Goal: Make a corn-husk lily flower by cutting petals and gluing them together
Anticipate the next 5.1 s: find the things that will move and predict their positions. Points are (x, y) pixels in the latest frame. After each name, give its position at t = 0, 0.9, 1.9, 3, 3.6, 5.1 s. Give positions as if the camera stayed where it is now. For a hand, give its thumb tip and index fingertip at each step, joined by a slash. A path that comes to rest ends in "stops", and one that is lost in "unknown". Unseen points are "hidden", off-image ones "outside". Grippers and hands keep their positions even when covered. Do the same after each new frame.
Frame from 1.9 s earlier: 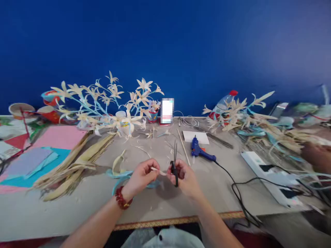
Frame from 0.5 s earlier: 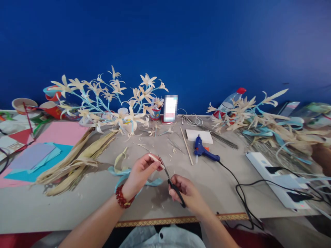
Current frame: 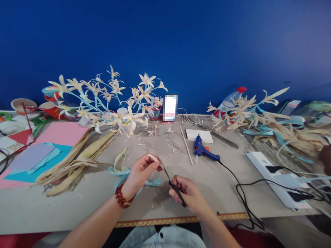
black-handled scissors: (172, 184) (175, 178) (175, 187) (175, 185) (177, 182) (170, 177)
small corn-husk petal: (156, 161) (159, 161) (162, 171) (163, 172) (163, 172) (155, 160)
left hand: (160, 161)/(158, 165) (161, 162)/(163, 167) (165, 171)/(162, 176) (166, 172)/(160, 176) (166, 171)/(160, 175) (159, 163)/(158, 167)
right hand: (167, 190)/(177, 191) (172, 184)/(180, 186) (173, 197)/(181, 193) (172, 195)/(181, 193) (172, 190)/(185, 191) (166, 184)/(169, 183)

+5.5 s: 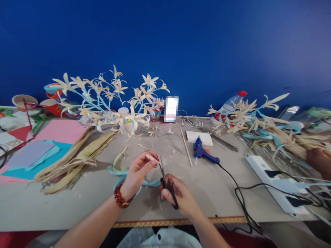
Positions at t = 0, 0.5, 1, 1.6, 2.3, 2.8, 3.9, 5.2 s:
black-handled scissors: (165, 182) (161, 178) (164, 180) (168, 178) (181, 172) (176, 167) (176, 164) (176, 164)
small corn-husk petal: (152, 158) (152, 158) (152, 160) (154, 160) (160, 163) (159, 163) (164, 169) (163, 166)
left hand: (156, 160)/(156, 164) (155, 161)/(155, 163) (157, 161)/(157, 164) (158, 162)/(157, 166) (162, 163)/(161, 170) (160, 162)/(160, 170) (165, 169)/(165, 178) (162, 167)/(163, 170)
right hand: (163, 191)/(165, 189) (157, 184)/(163, 185) (161, 188)/(166, 189) (164, 184)/(174, 186) (186, 179)/(185, 169) (185, 175)/(187, 166) (168, 166)/(168, 169) (167, 167)/(167, 170)

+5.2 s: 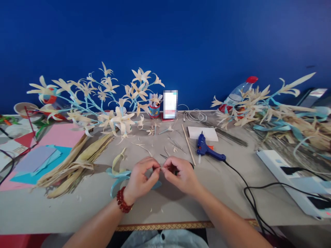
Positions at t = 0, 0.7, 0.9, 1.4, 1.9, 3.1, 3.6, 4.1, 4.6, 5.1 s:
left hand: (159, 169)/(160, 174) (159, 169)/(159, 175) (153, 164)/(154, 168) (156, 167)/(157, 171) (156, 167)/(157, 173) (151, 165)/(151, 171) (156, 167)/(157, 170) (157, 168)/(159, 171) (155, 168)/(156, 174) (157, 169)/(157, 175)
right hand: (165, 169)/(165, 172) (164, 170)/(166, 173) (166, 170)/(167, 173) (164, 170)/(166, 173) (163, 169)/(165, 172) (165, 168)/(167, 171) (164, 169)/(165, 172) (163, 169)/(163, 170) (170, 164)/(169, 165) (163, 171)/(162, 170)

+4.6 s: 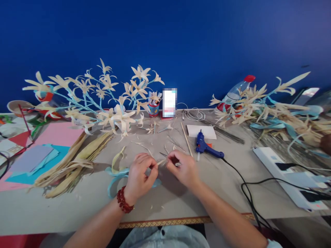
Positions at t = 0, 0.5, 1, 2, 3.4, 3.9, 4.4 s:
right hand: (169, 161)/(169, 162) (163, 168)/(162, 167) (168, 162)/(165, 160) (172, 158)/(171, 159) (167, 164)/(164, 160) (173, 157)/(171, 158) (171, 158)/(170, 159)

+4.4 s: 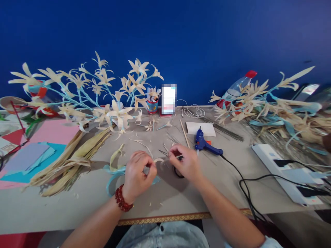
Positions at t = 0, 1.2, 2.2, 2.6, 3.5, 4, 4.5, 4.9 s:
small corn-husk petal: (158, 160) (159, 160) (158, 160) (159, 161) (160, 171) (164, 158) (161, 163) (158, 160)
left hand: (153, 163)/(153, 169) (153, 164)/(153, 170) (153, 164)/(152, 170) (154, 164)/(153, 170) (157, 172)/(158, 174) (161, 163)/(161, 159) (159, 163)/(159, 165) (156, 164)/(158, 164)
right hand: (171, 155)/(169, 157) (168, 158)/(167, 158) (168, 157)/(168, 160) (160, 163)/(161, 165) (164, 172)/(162, 169) (165, 155)/(170, 160) (164, 163)/(160, 162) (162, 164)/(160, 164)

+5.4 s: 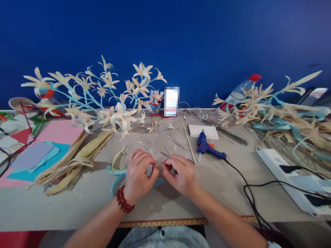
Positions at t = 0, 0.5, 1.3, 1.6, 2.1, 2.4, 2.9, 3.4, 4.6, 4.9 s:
right hand: (164, 166)/(164, 169) (163, 166)/(163, 170) (167, 164)/(166, 167) (166, 165)/(165, 168) (169, 163)/(167, 163) (167, 165)/(161, 163) (168, 165)/(165, 157) (167, 166)/(166, 158) (169, 161)/(169, 153) (173, 152)/(170, 152)

